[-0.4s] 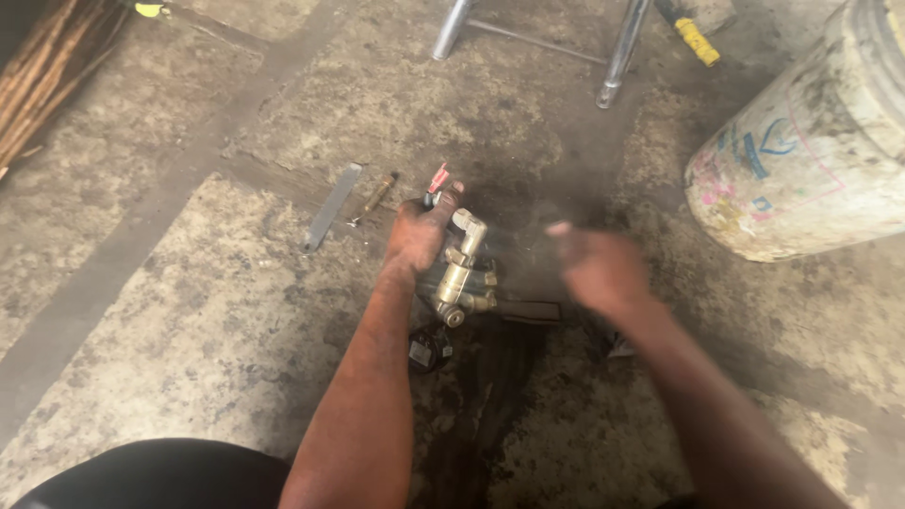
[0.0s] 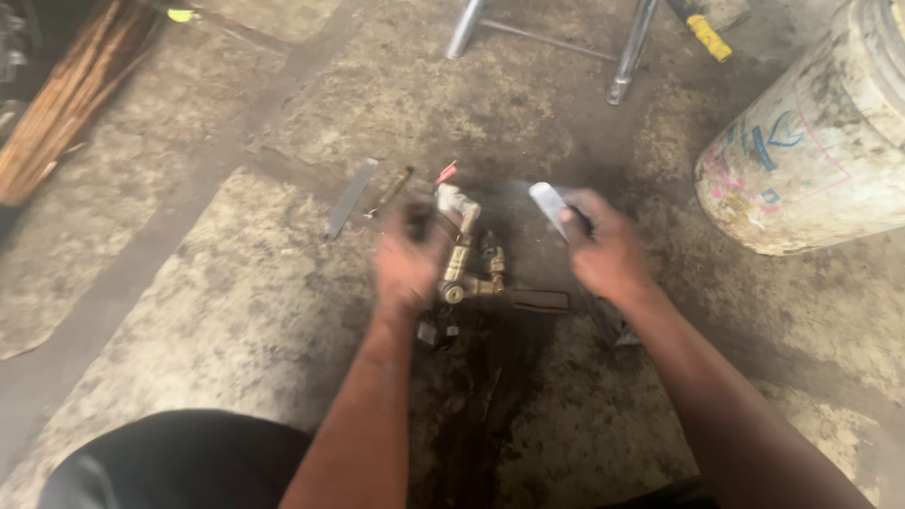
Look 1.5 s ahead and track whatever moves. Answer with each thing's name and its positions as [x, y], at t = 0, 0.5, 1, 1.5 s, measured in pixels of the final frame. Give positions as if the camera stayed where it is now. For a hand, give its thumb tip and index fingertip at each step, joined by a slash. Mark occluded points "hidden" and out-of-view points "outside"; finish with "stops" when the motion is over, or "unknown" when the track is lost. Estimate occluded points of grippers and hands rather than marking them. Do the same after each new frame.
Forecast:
brass valve assembly: [457, 262] [464, 240] stops
silver metal hand tool: [557, 213] [509, 213] [546, 247] [530, 231]
left hand: [459, 219]/[426, 200] [493, 273]/[438, 200] [485, 275]/[433, 207] [485, 278]/[438, 212]
right hand: [563, 214]/[558, 208] [517, 223]/[524, 207] [547, 250]/[554, 223] [504, 226]/[504, 210]

